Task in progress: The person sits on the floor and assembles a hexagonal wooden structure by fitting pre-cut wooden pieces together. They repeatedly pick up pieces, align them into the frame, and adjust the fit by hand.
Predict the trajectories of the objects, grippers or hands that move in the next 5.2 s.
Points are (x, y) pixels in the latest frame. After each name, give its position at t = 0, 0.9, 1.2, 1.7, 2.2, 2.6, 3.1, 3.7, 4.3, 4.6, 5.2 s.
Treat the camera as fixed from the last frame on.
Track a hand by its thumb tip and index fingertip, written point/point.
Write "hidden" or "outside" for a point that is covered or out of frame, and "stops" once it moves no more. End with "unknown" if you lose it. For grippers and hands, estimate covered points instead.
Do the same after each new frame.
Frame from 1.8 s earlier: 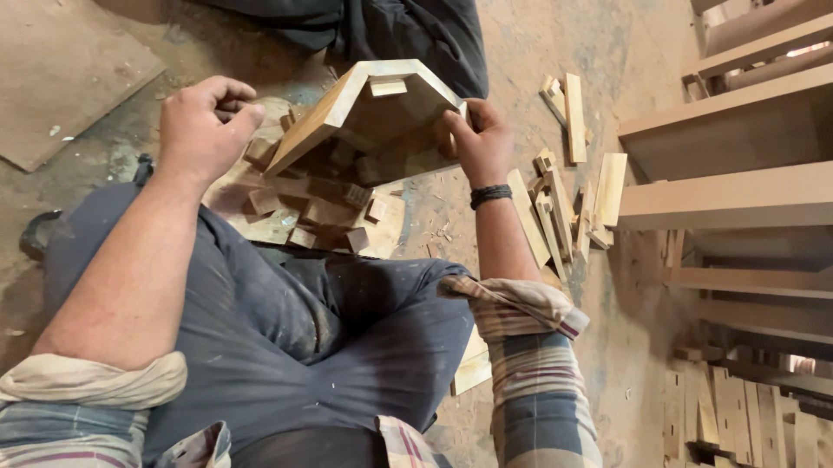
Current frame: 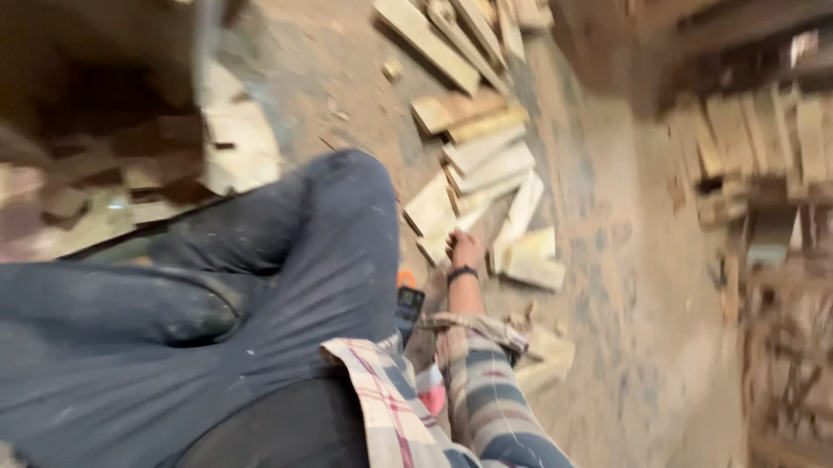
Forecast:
pale wooden plank with bevelled edges: (454, 230) (453, 234) (461, 239) (496, 169) (520, 171) (361, 271) (330, 215) (270, 91) (234, 86) (242, 81) (234, 88)
right hand: (457, 221)/(454, 226) (429, 254)/(461, 248) (455, 218)/(469, 219) (468, 177)/(466, 180) (491, 226)/(487, 217) (478, 259)/(455, 239) (381, 239)/(381, 217) (315, 63)/(326, 72) (268, 45)/(282, 51) (268, 32)/(283, 31) (254, 43)/(283, 41)

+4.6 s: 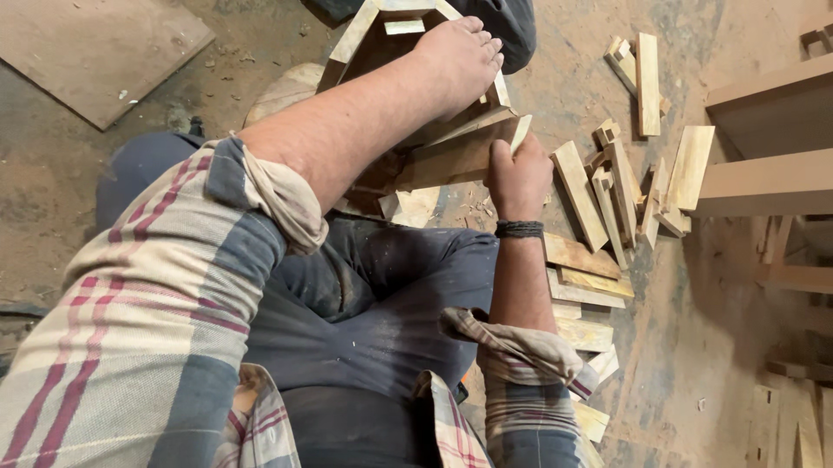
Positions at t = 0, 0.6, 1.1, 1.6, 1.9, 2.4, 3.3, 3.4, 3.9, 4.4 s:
pale wooden plank with bevelled edges: (462, 157) (450, 158) (446, 156) (443, 156) (442, 155) (441, 156) (447, 153) stops
left hand: (461, 91)/(496, 53) (455, 93)/(497, 51) (450, 98)/(497, 51) (446, 103)/(497, 51) (442, 105)/(497, 50) (442, 110)/(498, 50) (437, 99)/(494, 48) (438, 97)/(493, 48) (444, 94)/(494, 47) (452, 89)/(497, 46)
right hand: (502, 140)/(507, 143) (484, 140)/(500, 147) (481, 135)/(502, 119) (483, 131)/(505, 106) (481, 126)/(500, 106) (483, 125)/(500, 109) (455, 147)/(518, 104) (452, 151)/(516, 98) (452, 158)/(516, 96) (464, 158)/(510, 99)

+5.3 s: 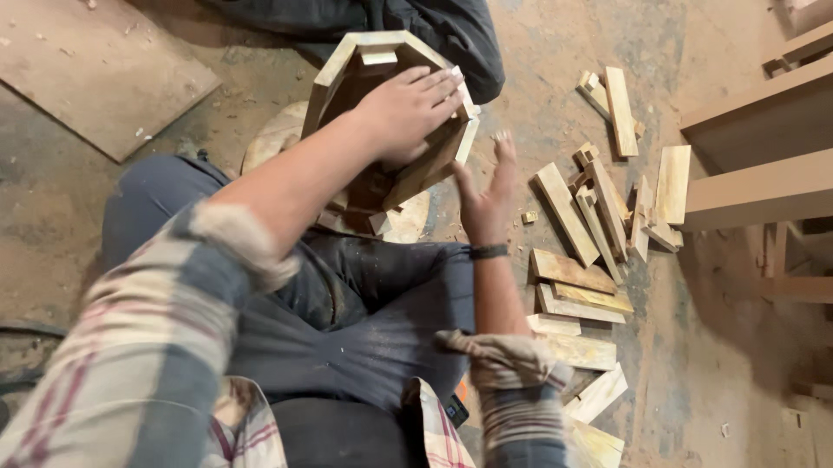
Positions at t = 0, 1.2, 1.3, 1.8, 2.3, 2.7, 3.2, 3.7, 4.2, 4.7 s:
left hand: (419, 142)/(457, 92) (332, 237)/(334, 220) (333, 235)/(334, 219) (342, 232)/(342, 216) stops
right hand: (457, 169)/(495, 142) (419, 220)/(420, 205) (419, 219)/(418, 209) (424, 210)/(429, 205) (417, 217)/(419, 203) (432, 190)/(427, 187) (418, 210)/(421, 207) (434, 203)/(432, 201) (418, 202)/(424, 200) (433, 203)/(433, 197)

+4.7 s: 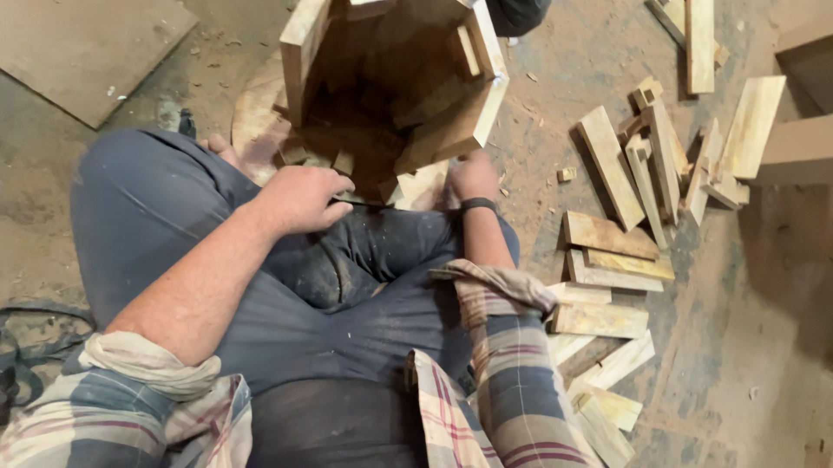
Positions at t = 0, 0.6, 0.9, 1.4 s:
right hand: (454, 161)/(455, 152) (482, 259)/(476, 251) (476, 251)/(467, 243) (445, 248)/(435, 247)

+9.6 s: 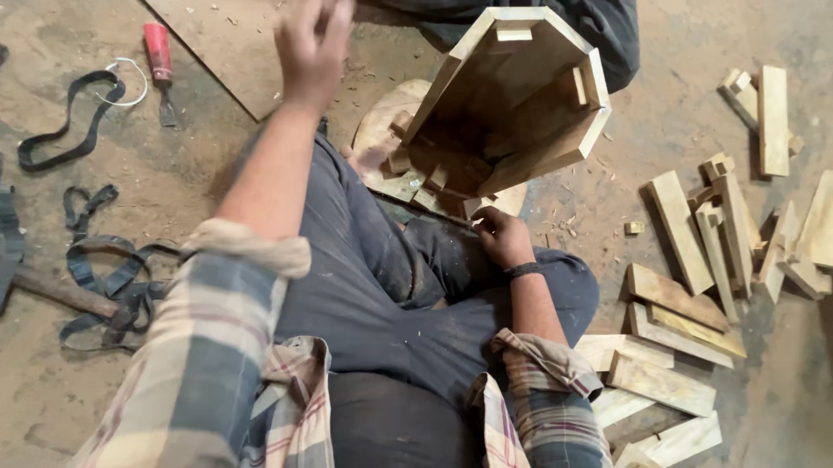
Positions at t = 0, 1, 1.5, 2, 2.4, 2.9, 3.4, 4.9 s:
left hand: outside/(342, 16) (400, 156)/(400, 142) stops
right hand: (479, 227)/(477, 217) (455, 238)/(458, 233) (460, 234)/(472, 229) (466, 228)/(473, 226) stops

